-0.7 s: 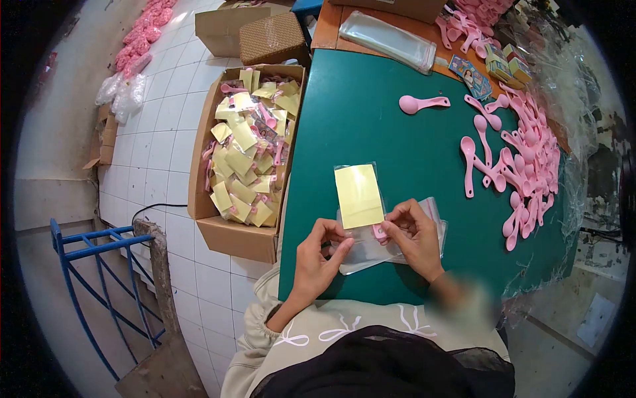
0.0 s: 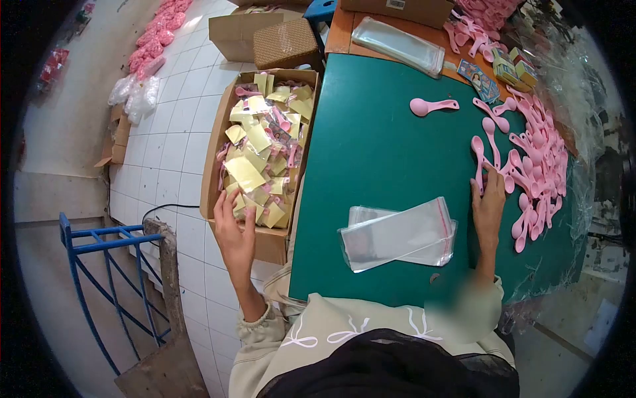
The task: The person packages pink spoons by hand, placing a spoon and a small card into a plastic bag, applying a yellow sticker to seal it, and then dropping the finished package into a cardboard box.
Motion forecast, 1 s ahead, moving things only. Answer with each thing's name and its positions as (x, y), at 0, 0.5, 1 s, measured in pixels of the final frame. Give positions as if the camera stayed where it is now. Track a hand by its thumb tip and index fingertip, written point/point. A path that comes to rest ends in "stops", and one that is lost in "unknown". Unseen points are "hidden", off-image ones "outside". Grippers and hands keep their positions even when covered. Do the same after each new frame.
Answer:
pink plastic spoon: (479, 161) (478, 162) (451, 212)
left hand: (252, 204)/(242, 187) (417, 212)/(417, 202) (415, 208)/(410, 203)
right hand: (475, 180)/(486, 164) (487, 178)/(488, 166) (468, 193)/(472, 185)

